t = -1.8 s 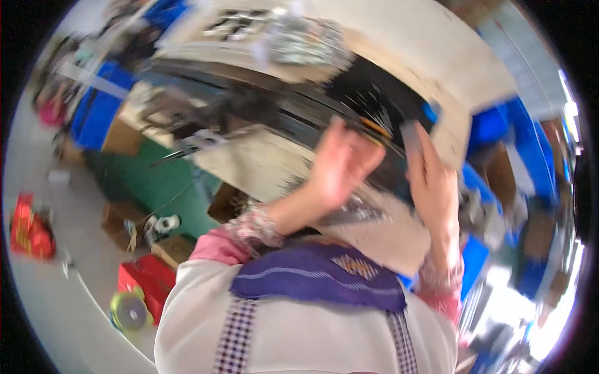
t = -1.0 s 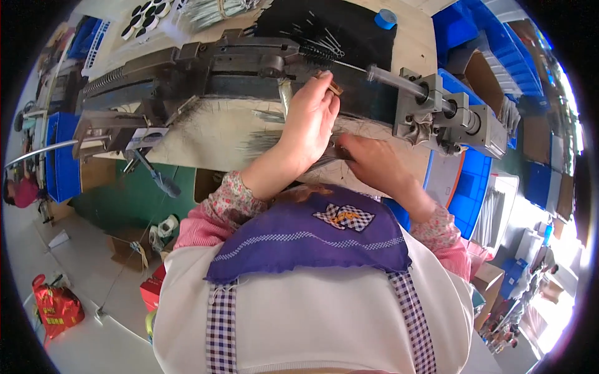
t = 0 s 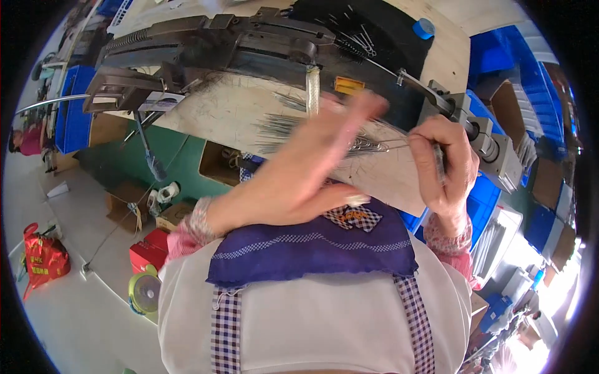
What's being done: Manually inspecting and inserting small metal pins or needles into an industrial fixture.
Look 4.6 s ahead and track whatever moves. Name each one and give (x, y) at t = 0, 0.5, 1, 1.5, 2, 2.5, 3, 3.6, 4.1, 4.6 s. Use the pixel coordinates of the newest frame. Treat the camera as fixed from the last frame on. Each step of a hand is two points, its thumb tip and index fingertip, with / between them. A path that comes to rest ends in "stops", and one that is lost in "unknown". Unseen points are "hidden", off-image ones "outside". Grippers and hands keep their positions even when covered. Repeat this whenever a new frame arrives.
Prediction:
small yellow rectangular holder: (349, 86) (349, 86) (349, 86) (349, 86) (349, 86) (349, 86) (350, 83) (365, 90) stops
blue-handled lever: (154, 165) (154, 165) (154, 165) (154, 165) (154, 165) (154, 165) (154, 165) (155, 139) (174, 145) (174, 145)
silver clamp handle: (313, 93) (317, 85) (249, 68) (249, 68) (249, 68) (315, 86) (299, 90) stops
thin metal needle: (395, 143) (400, 112) (403, 88) (404, 68) (368, 48) (366, 59) (350, 48) hidden hidden hidden
left hand: (353, 171)/(359, 119) (337, 119)/(341, 129) (263, 120)/(277, 124) (373, 77)/(364, 75) (314, 86)/(322, 103) (323, 83)/(330, 83) (197, 104)/(211, 108) (167, 134)/(152, 133) (212, 74)/(230, 81) (217, 77)/(232, 82)
right hand: (410, 140)/(418, 129) (396, 73)/(386, 59) (402, 68)/(397, 60) (398, 70)/(400, 63) (352, 44)/(352, 38) (359, 53)/(353, 47) (356, 95)/(356, 80) (371, 92)/(376, 85) stops

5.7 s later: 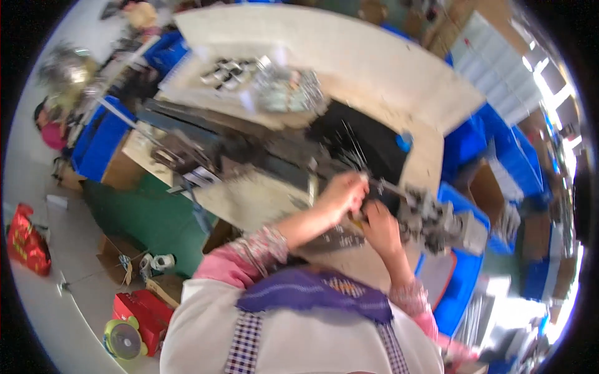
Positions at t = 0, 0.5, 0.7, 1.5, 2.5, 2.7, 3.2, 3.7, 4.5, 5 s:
small yellow rectangular holder: (357, 221) (371, 151) (346, 167) (364, 177) (351, 167) (348, 165) (343, 174) (341, 162) (342, 163) (327, 174)
gray sandpaper piece: hidden hidden (358, 154) (377, 158) (361, 155) (357, 154) (359, 171) (354, 150) (357, 162) (411, 149)
left hand: (364, 176)/(362, 191) (351, 170)/(357, 183) (355, 168)/(362, 182) (349, 168)/(370, 173) (306, 164)/(357, 170) (312, 154)/(365, 164) (310, 164)/(349, 170) (304, 156)/(344, 165) (305, 160)/(341, 168) (306, 165)/(330, 175)
right hand: (364, 220)/(368, 214) (382, 150)/(381, 146) (362, 161)/(353, 158) (366, 168)/(359, 166) (354, 173)/(348, 163) (368, 162)/(365, 150) (361, 177)/(357, 172) (367, 159)/(362, 147) (364, 170)/(357, 165) (344, 180)/(337, 171)

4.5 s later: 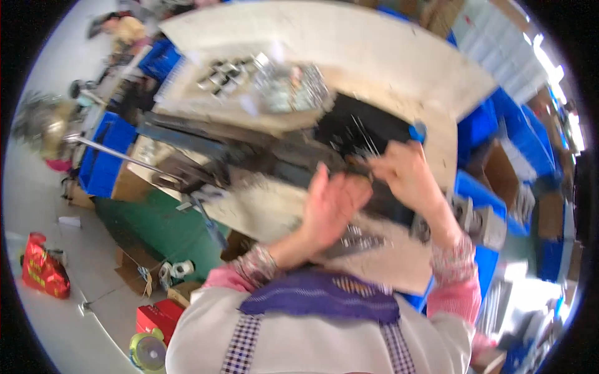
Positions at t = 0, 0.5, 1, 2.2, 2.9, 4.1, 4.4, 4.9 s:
small yellow rectangular holder: (357, 166) (343, 180) (354, 170) stops
gray sandpaper piece: (373, 164) (434, 157) hidden (427, 211) (352, 217) stops
left hand: (318, 166)/(356, 171) (319, 171)/(345, 180) (315, 168)/(353, 171) (320, 169)/(356, 169) (316, 171)/(351, 176) (316, 172)/(353, 176) (317, 171)/(355, 175) (318, 172)/(353, 180)
right hand: (380, 171)/(372, 167) (360, 184)/(352, 176) (546, 215)/(525, 58) (413, 227)/(402, 175) (336, 221)/(328, 207) stops

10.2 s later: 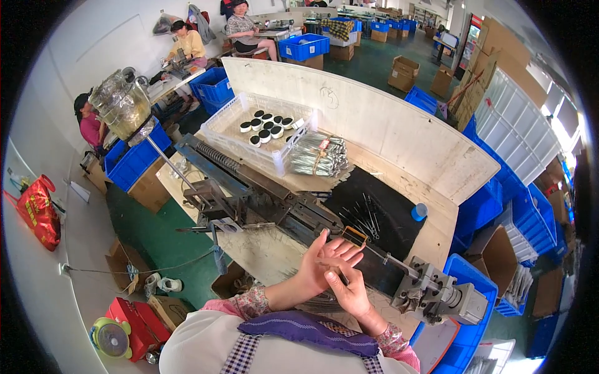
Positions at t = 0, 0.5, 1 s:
gray sandpaper piece: (338, 275) (339, 284) (357, 241)
left hand: (321, 229)/(354, 237) (321, 235)/(347, 250) (320, 225)/(342, 242)
right hand: (325, 274)/(320, 261) (329, 282)/(323, 266) (373, 251)/(371, 237)

